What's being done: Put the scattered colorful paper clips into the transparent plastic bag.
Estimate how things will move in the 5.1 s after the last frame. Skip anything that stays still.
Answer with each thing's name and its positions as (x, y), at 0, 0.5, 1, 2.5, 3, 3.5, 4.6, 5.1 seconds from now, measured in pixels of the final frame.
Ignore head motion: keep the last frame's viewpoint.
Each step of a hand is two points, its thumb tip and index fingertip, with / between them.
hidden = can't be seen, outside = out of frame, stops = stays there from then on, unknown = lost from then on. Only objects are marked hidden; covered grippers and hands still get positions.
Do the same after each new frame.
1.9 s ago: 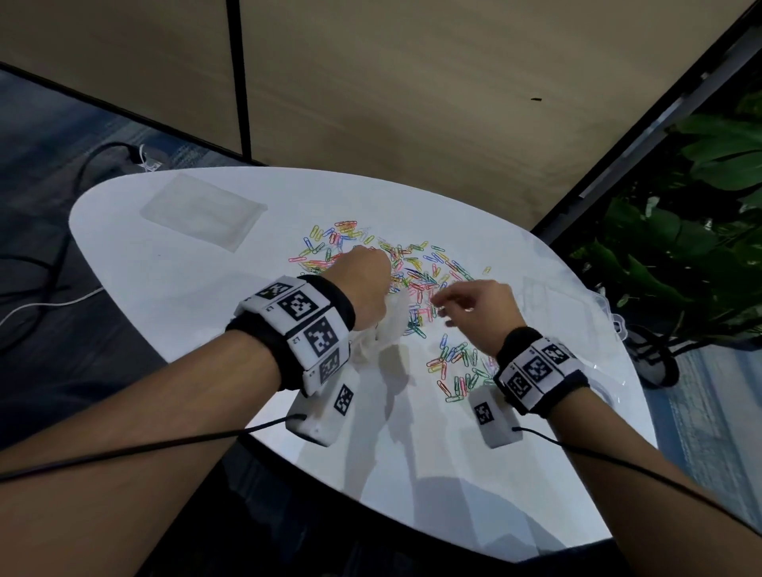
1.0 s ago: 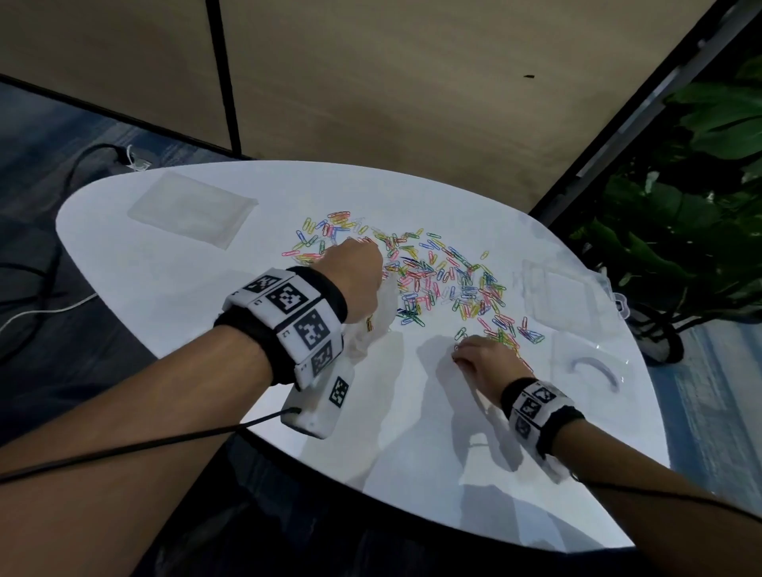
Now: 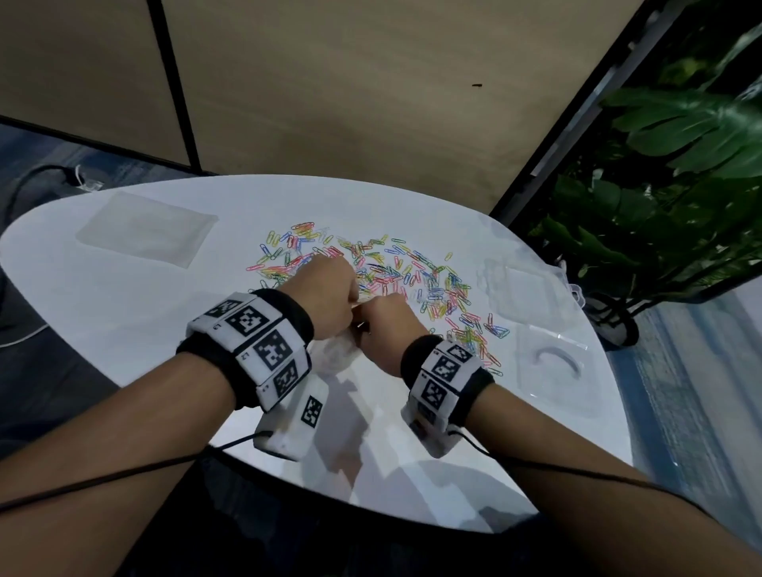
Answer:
transparent plastic bag: (337, 351) (338, 332) (338, 330) (340, 348) (345, 329) (344, 331) (349, 345) (346, 350)
bunch of colorful paper clips: hidden hidden hidden hidden (469, 361) (454, 337) (371, 312) (365, 320)
left hand: (336, 306)/(354, 314) (326, 293)/(342, 293) (325, 289)/(342, 291) (343, 303)/(356, 313) (332, 296)/(353, 303) (336, 291)/(352, 291) (351, 301)/(366, 301) (348, 302)/(363, 304)
right hand: (357, 323)/(352, 331) (470, 358)/(469, 318) (465, 334)/(458, 333) (364, 326)/(346, 317) (477, 389)/(489, 337) (443, 350)/(452, 319) (372, 302)/(370, 304) (365, 329)/(355, 328)

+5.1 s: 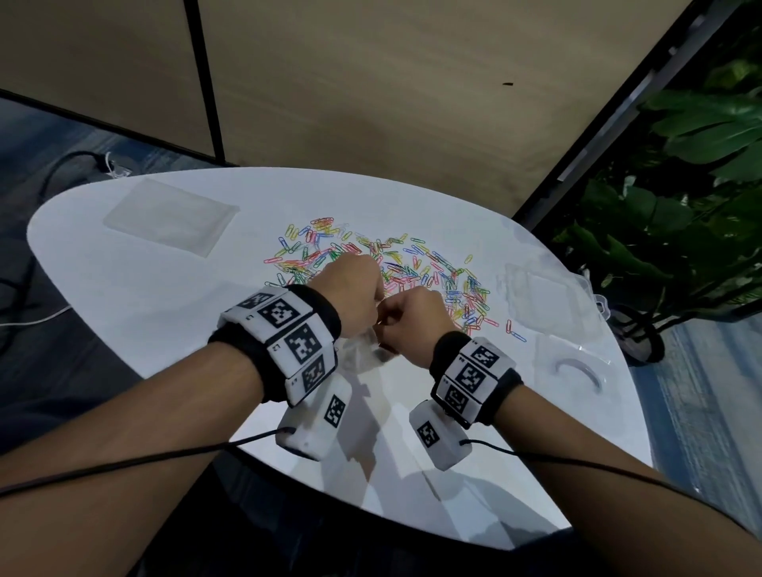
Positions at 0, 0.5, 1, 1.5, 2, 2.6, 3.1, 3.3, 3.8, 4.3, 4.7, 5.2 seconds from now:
transparent plastic bag: (361, 349) (367, 332) (358, 330) (357, 331) (359, 330) (352, 348) (362, 329) (361, 328) (354, 326) (349, 328) (355, 327) (352, 343)
bunch of colorful paper clips: hidden hidden (449, 338) (440, 322) (432, 284) (370, 319) hidden hidden hidden hidden hidden hidden
bunch of colorful paper clips: hidden hidden hidden hidden hidden hidden hidden hidden (469, 317) (449, 309) (464, 309) (370, 306)
left hand: (365, 300)/(380, 303) (351, 297)/(375, 304) (345, 289)/(363, 294) (344, 290)/(355, 294) (343, 294)/(362, 299) (358, 304)/(372, 294) (349, 294)/(363, 292) (349, 294)/(364, 296) (340, 285)/(354, 284) (334, 288)/(352, 287) (341, 287)/(355, 288) (359, 294)/(367, 302)
right hand: (381, 328)/(370, 327) (425, 328)/(416, 311) (439, 352)/(455, 329) (456, 321)/(445, 320) (433, 287)/(427, 283) (380, 325)/(359, 327) (442, 392)/(452, 376) (442, 394)/(452, 394) (479, 324)/(479, 332) (464, 323)/(447, 312) (459, 313)/(458, 306) (370, 315)/(359, 306)

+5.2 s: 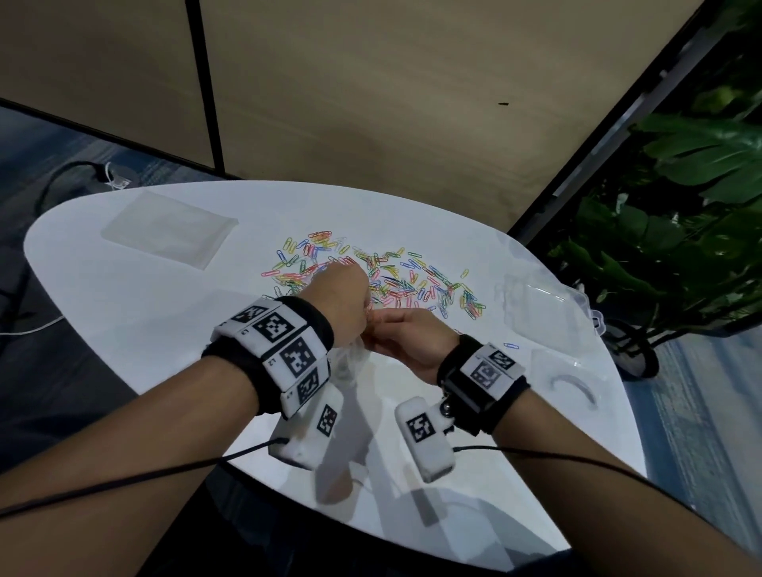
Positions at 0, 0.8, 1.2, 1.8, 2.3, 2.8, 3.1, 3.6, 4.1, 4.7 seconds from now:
transparent plastic bag: (349, 359) (360, 334) (356, 325) (359, 326) (360, 329) (355, 355) (356, 354) (354, 355) (354, 356) (338, 336)
bunch of colorful paper clips: (472, 303) (466, 298) (464, 297) (447, 297) (446, 297) (381, 311) (379, 309) hidden hidden hidden
left hand: (356, 310)/(364, 318) (348, 295)/(359, 294) (342, 286)/(354, 284) (346, 290)/(358, 288) (346, 296)/(364, 292) (363, 310)/(375, 322) (359, 309)/(379, 319) (358, 306)/(377, 311) (359, 310)/(376, 323) (319, 298)/(325, 316)
right hand: (367, 331)/(356, 321) (396, 303)/(379, 301) (471, 313)/(488, 297) (454, 303)/(456, 304) (447, 296)/(446, 296) (371, 338)/(359, 324) (371, 320)/(363, 320) (376, 329)/(366, 323) (379, 334)/(365, 334) (480, 345)/(490, 335)

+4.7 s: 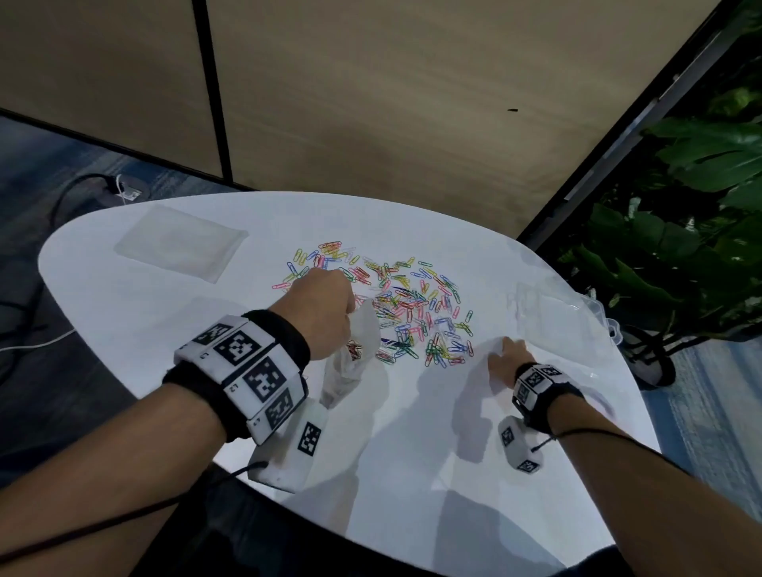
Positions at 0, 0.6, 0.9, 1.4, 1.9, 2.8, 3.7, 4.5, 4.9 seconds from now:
transparent plastic bag: (352, 353) (344, 354) (344, 352) (349, 360) (350, 354) (349, 345) (350, 344) (345, 367) (344, 369)
bunch of colorful paper clips: (452, 349) (438, 339) (449, 329) (369, 314) hidden hidden hidden hidden hidden
bunch of colorful paper clips: hidden hidden hidden hidden hidden (409, 329) (399, 288) (370, 326) hidden
left hand: (332, 315)/(339, 333) (330, 315)/(347, 324) (330, 310)/(346, 314) (351, 311)/(357, 317) (341, 308)/(356, 320) (334, 305)/(350, 303) (331, 306)/(345, 306) (352, 320)/(368, 320) (349, 316)/(365, 316)
right hand: (493, 356)/(503, 345) (452, 343)/(442, 341) (445, 325)/(448, 326) (376, 319)/(369, 316) (384, 317)/(364, 312) (403, 337)/(416, 314) (403, 286)/(394, 285) (361, 336)/(352, 328) (365, 337)/(350, 329)

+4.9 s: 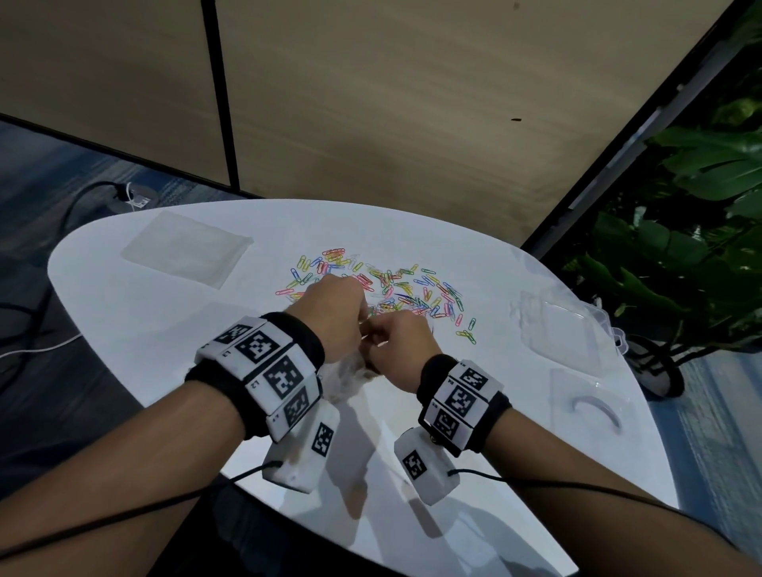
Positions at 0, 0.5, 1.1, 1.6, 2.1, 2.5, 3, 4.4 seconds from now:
transparent plastic bag: (345, 375) (314, 344) (277, 339) (296, 342) (297, 353) (235, 346) (214, 340) (187, 321)
bunch of colorful paper clips: hidden hidden (380, 346) (368, 304) hidden hidden hidden hidden
left hand: (351, 322)/(367, 322) (289, 307)/(311, 304) (264, 303)/(282, 299) (298, 301)/(294, 309) (286, 292)/(299, 301) (217, 298)/(225, 306) (194, 302)/(210, 306) (155, 271)/(178, 273)
right hand: (367, 344)/(352, 335) (432, 353)/(455, 331) (388, 368)/(384, 359) (367, 310)/(363, 301) (320, 318)/(293, 314) (368, 405)/(396, 364) (323, 334)/(314, 330) (271, 275)/(238, 272)

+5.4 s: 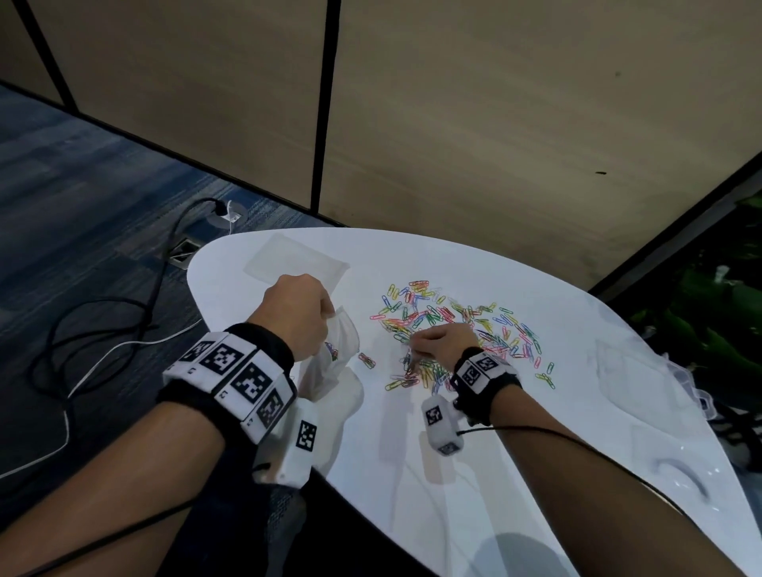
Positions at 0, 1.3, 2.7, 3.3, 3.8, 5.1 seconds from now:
transparent plastic bag: (331, 352) (327, 351) (343, 349) (346, 351) (355, 346) (380, 359)
bunch of colorful paper clips: hidden hidden hidden (436, 341) (454, 348) hidden
left hand: (317, 315)/(331, 312) (312, 318)/(327, 313) (327, 315)/(342, 314) (331, 316)/(346, 314) (344, 312)/(356, 314) (367, 320)/(378, 320)
right hand: (409, 345)/(411, 343) (423, 384)/(410, 355) (400, 325)/(371, 321) (442, 372)/(428, 347) (457, 345)/(456, 344) (437, 368)/(435, 348)

